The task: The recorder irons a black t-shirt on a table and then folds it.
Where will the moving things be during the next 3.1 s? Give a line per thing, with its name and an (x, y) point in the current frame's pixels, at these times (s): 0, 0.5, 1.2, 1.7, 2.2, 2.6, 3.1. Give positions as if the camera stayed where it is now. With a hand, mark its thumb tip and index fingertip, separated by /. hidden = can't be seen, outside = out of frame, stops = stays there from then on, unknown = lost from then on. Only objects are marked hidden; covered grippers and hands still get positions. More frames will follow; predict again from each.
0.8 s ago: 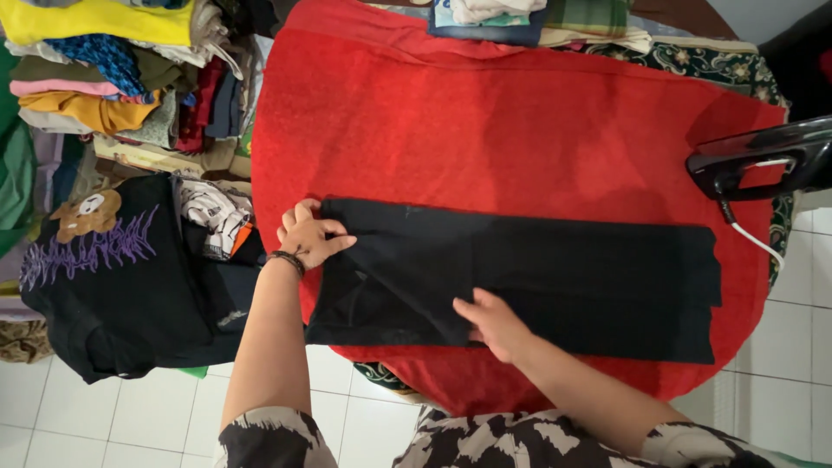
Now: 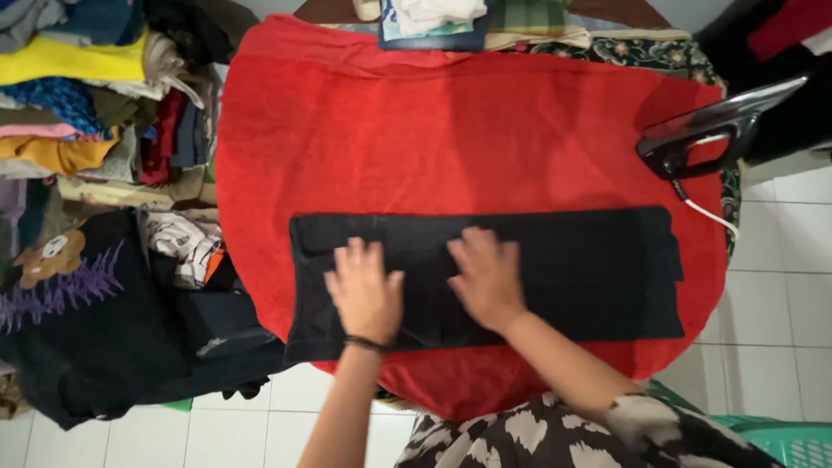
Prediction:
black t-shirt: (484, 283) (475, 287) (465, 278) (469, 273) (389, 263) (384, 263) (394, 275)
left hand: (396, 273)/(371, 243) (528, 245)/(513, 209) (570, 241)/(554, 208) (530, 236)/(506, 205) (344, 253)/(367, 219) (230, 264)/(282, 228) (377, 237)/(355, 209)
right hand: (459, 281)/(461, 243) (615, 269)/(642, 244) (651, 256)/(672, 255) (624, 251)/(606, 227) (421, 297)/(410, 255) (413, 299)/(401, 260) (464, 243)/(487, 213)

